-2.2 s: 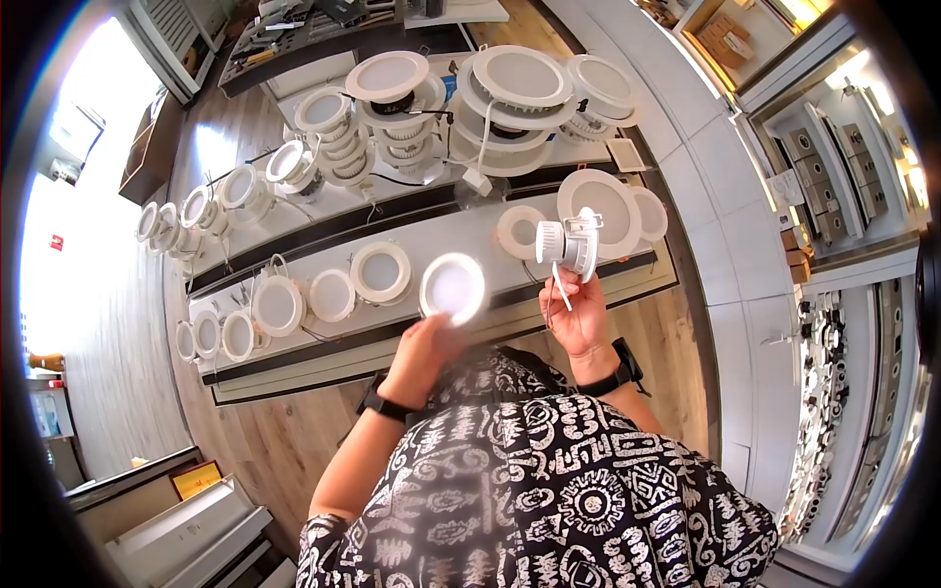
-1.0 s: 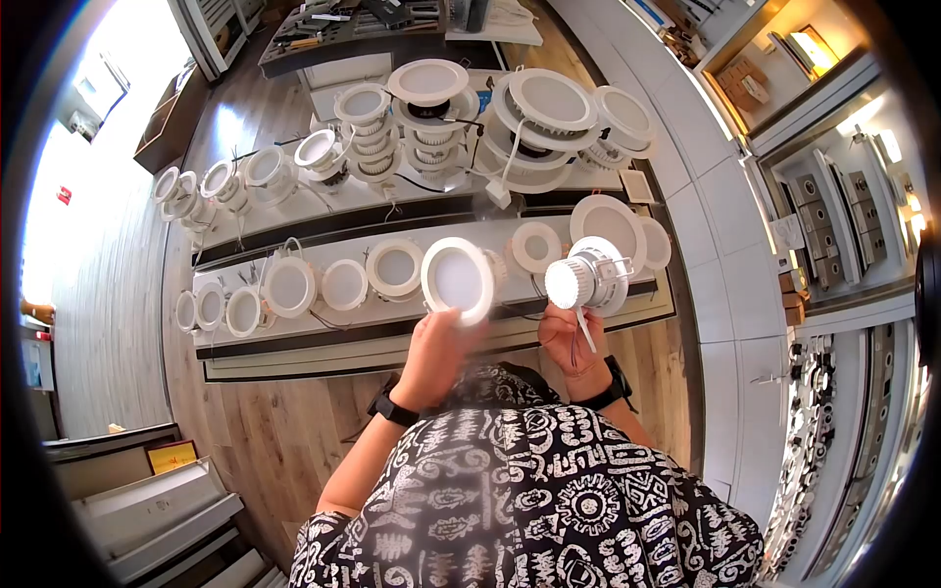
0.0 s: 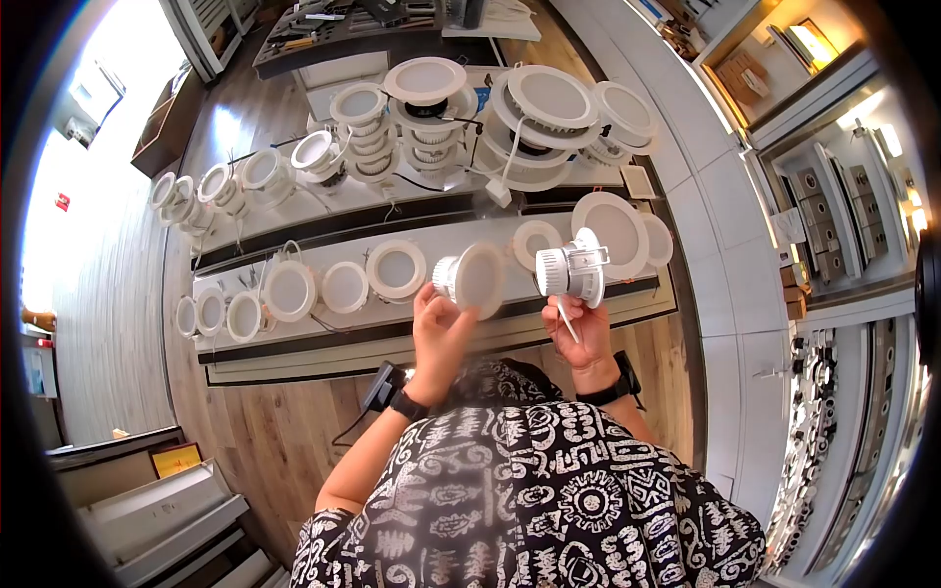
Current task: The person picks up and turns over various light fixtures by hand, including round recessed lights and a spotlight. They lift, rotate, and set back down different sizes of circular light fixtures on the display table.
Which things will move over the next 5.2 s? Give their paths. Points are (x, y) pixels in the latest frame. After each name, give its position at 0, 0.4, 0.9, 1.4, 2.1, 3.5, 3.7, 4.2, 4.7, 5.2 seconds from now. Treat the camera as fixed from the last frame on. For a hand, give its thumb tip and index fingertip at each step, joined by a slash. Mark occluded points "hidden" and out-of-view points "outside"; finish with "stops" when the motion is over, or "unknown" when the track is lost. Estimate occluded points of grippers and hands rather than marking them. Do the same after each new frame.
white finned spotlight with spring clips: (573, 269) (533, 259) (480, 243) (471, 249) stops
cream-rimmed downlight with grey diffuser: (396, 269) (396, 269) (396, 269) (396, 269) (396, 269) (443, 244) (448, 245) (456, 247) (460, 246) (463, 249)
small white wide-rimmed downlight: hidden hidden hidden hidden hidden (399, 277) (399, 277) (398, 276) (401, 283) (421, 287)
left hand: (468, 307)/(457, 320) (461, 289)/(465, 290) (461, 279)/(464, 283) (448, 309)/(451, 310) (400, 315)/(405, 313) (390, 312)/(393, 312) (389, 308)/(392, 309) (394, 298)/(403, 306) (387, 299)/(392, 309) (400, 305)/(406, 305)
right hand: (588, 282)/(573, 279) (569, 267)/(553, 264) (506, 257)/(504, 244) (496, 259)/(495, 249) (423, 293)/(420, 291) (455, 272)/(459, 244) (460, 270)/(467, 240) (468, 275)/(475, 244) (474, 276)/(478, 248) (476, 277)/(485, 245)

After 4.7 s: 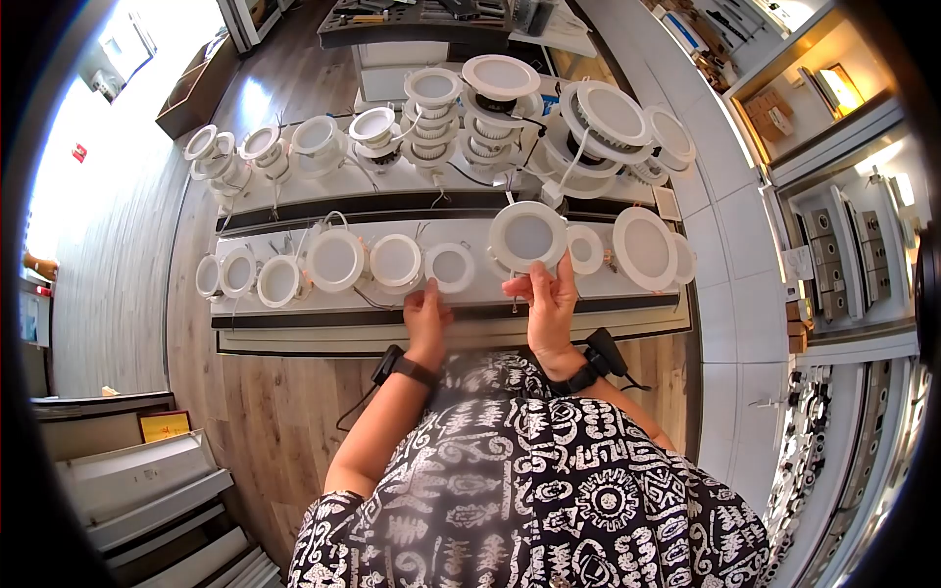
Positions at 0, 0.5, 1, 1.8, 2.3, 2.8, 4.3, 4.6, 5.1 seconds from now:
cream-rimmed downlight with grey diffuser: (528, 237) (529, 240) (530, 240) (526, 239) (528, 239) (537, 236) (450, 258) (459, 254) (467, 252)
small white wide-rimmed downlight: (448, 268) (468, 275) (457, 295) (458, 285) (474, 272) (467, 279) (401, 229) stops
left hand: (432, 283)/(434, 293) (443, 290)/(449, 291) (434, 306)/(443, 303) (434, 288)/(449, 283) (447, 274)/(464, 267) (442, 281)/(464, 275) (436, 284)/(443, 280) (434, 283)/(438, 280) (446, 277)/(447, 277)
right hand: (539, 265)/(542, 241) (541, 267)/(547, 239) (542, 267)/(548, 239) (535, 264)/(538, 241) (537, 265)/(540, 242) (546, 261)/(548, 238) (465, 269)/(461, 261) (474, 264)/(472, 261) (482, 262)/(480, 261)

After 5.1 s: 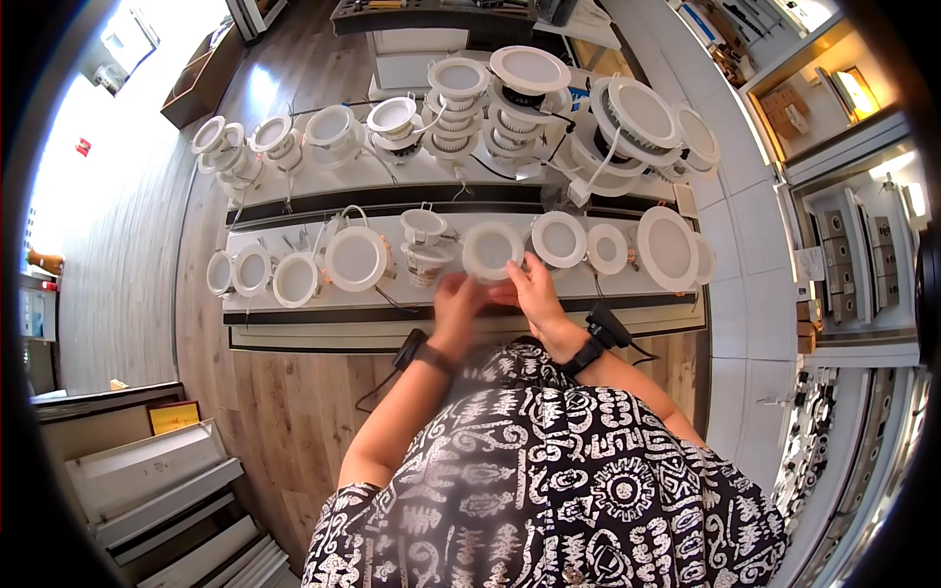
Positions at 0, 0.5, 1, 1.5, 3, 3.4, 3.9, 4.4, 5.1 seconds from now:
small white wide-rimmed downlight: (423, 223) (423, 223) (416, 224) (419, 228) (432, 259) (430, 256) hidden hidden hidden
small white thin-rimmed downlight: (426, 254) (426, 254) (426, 254) hidden (443, 173) (426, 214) (418, 245) (426, 249) (431, 250)
left hand: (470, 275)/(470, 274) (447, 298)/(445, 304) (423, 278)/(403, 277) (418, 275)/(413, 272) (427, 284)/(421, 272) (427, 283)/(422, 275) (424, 283)/(420, 281) (423, 312)/(419, 301) (363, 318)/(362, 311)
right hand: (508, 262)/(505, 260) (522, 287)/(518, 295) (419, 237)/(425, 225) (428, 238)/(431, 239) (471, 205)/(479, 204) (455, 247)/(457, 240) (449, 268)/(443, 261) (451, 276)/(447, 272) (386, 280)/(382, 230)

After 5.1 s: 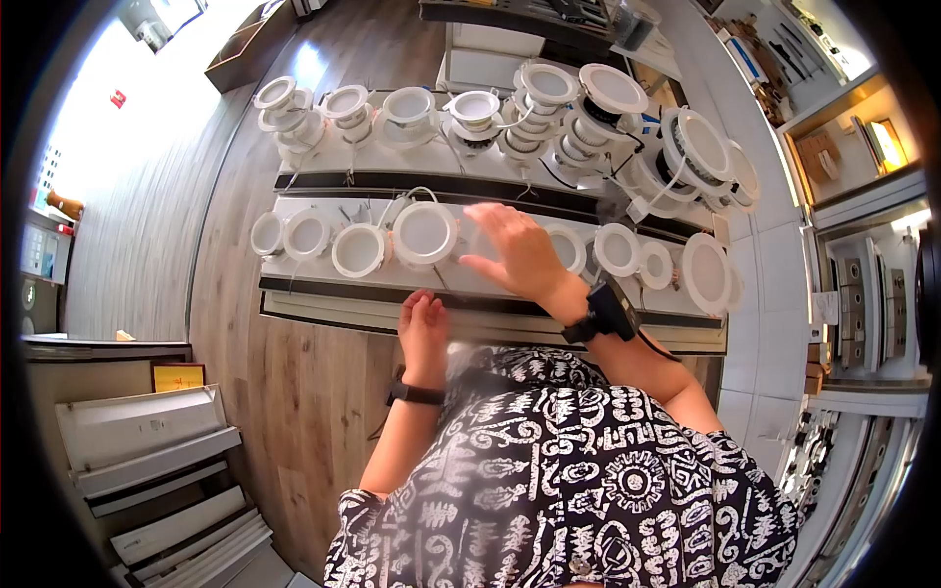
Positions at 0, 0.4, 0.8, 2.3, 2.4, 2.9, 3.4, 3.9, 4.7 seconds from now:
wide white downlight with frosted face: (425, 232) (425, 232) (447, 213) (317, 276) (315, 262) (365, 221) (348, 199) (310, 204) (301, 205)
white downlight with orange spring clips: hidden hidden (396, 239) (414, 218) (411, 213) (382, 209) (369, 194) (338, 192) (326, 191)
rimless frosted downlight with white lead: hidden hidden hidden hidden hidden hidden (417, 243) (417, 243) (460, 219)
left hand: (422, 299)/(421, 292) (404, 294)/(403, 285) (393, 295)/(394, 288) (269, 249)/(303, 245) (270, 238)/(302, 232) (327, 195)/(357, 192) (318, 182)/(346, 178) (287, 193)/(312, 184) (275, 195)/(298, 183)
right hand: (468, 261)/(473, 212) (415, 262)/(409, 187) (418, 245)/(447, 159) (409, 249)/(441, 187) (406, 242)/(442, 183) (368, 238)/(409, 166) (401, 231)/(455, 166) (416, 276)/(431, 210) (490, 217)/(471, 197)

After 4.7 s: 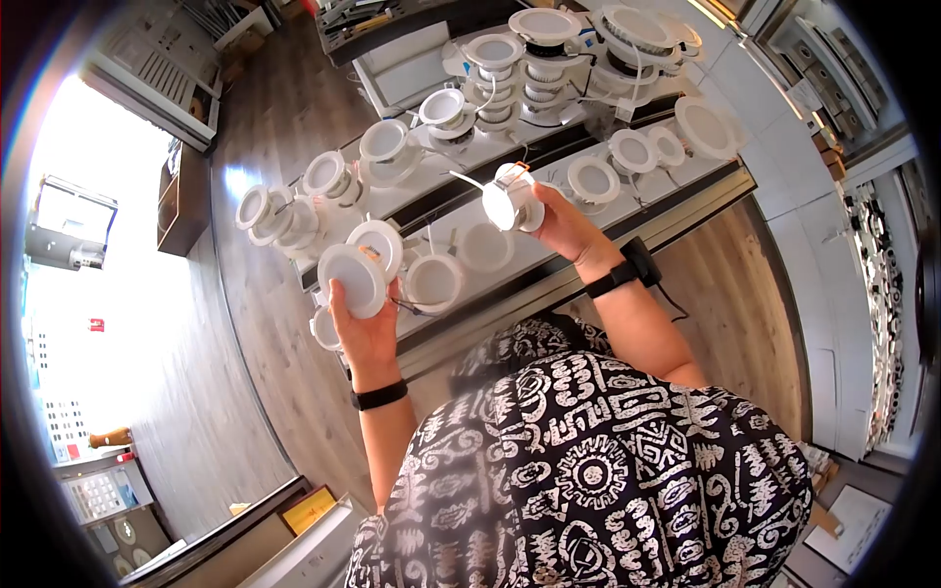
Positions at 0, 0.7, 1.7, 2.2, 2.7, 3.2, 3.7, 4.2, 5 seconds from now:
wide white downlight with frosted face: (351, 281) (349, 284) (342, 284) (340, 284) (331, 286) (337, 288) (340, 286) (347, 279) (383, 256)
white downlight with orange spring clips: (375, 250) (371, 250) (365, 250) (362, 251) (356, 250) (360, 251) (363, 250) (370, 245) (411, 230)
rimless frosted downlight with white lead: (512, 198) (530, 189) (504, 195) (498, 200) (486, 229) (480, 241) (478, 244) (479, 244) hidden
left hand: (331, 282)/(342, 260) (327, 285)/(340, 263) (321, 284)/(334, 263) (319, 286)/(332, 265) (311, 287)/(324, 264) (316, 289)/(328, 266) (317, 287)/(332, 263) (324, 280)/(337, 257) (360, 254)/(378, 235)
right hand: (535, 182)/(503, 178) (571, 165)/(519, 163) (489, 233)/(533, 136) (488, 237)/(515, 143) (475, 259)/(488, 188) (478, 270)/(466, 210) (485, 278)/(453, 209) (488, 270)/(452, 207) (490, 279)/(464, 199)

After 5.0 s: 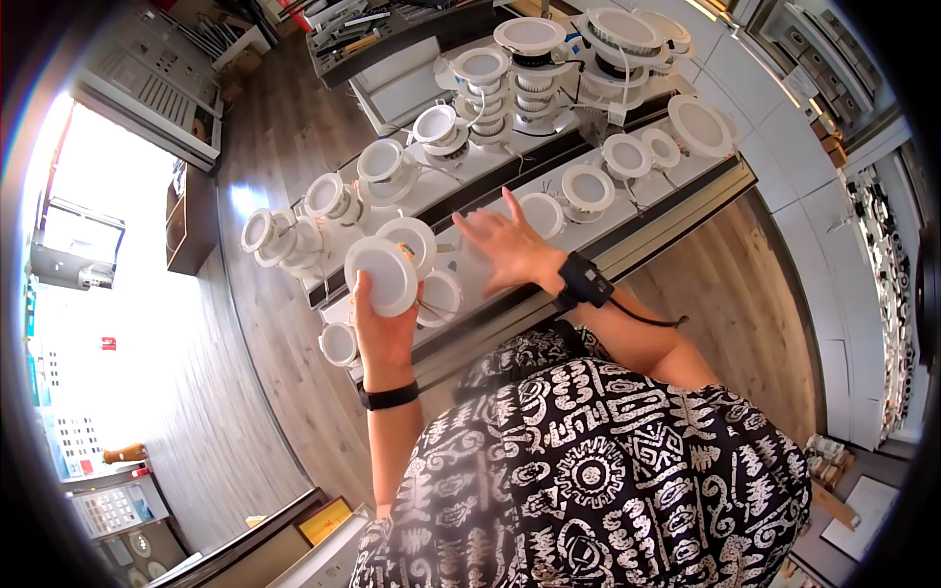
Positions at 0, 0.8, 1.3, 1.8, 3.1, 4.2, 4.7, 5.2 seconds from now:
wide white downlight with frosted face: (381, 275) (453, 246) (426, 239) (484, 229) stops
white downlight with orange spring clips: (406, 248) (485, 232) (487, 240) hidden hidden hidden hidden hidden
left hand: (359, 275)/(375, 255) (437, 238)/(453, 225) (413, 233)/(425, 222) (474, 227)/(473, 226) (522, 326)/(527, 314) (467, 295)/(468, 293) (473, 355)/(471, 347) (427, 342)/(422, 344)
right hand: (489, 291)/(458, 214) (488, 270)/(480, 197) (493, 276)/(488, 205) (508, 272)/(514, 193) (461, 405)/(403, 333) (449, 438)/(425, 422) (439, 400)/(405, 367) (447, 334)/(425, 299)

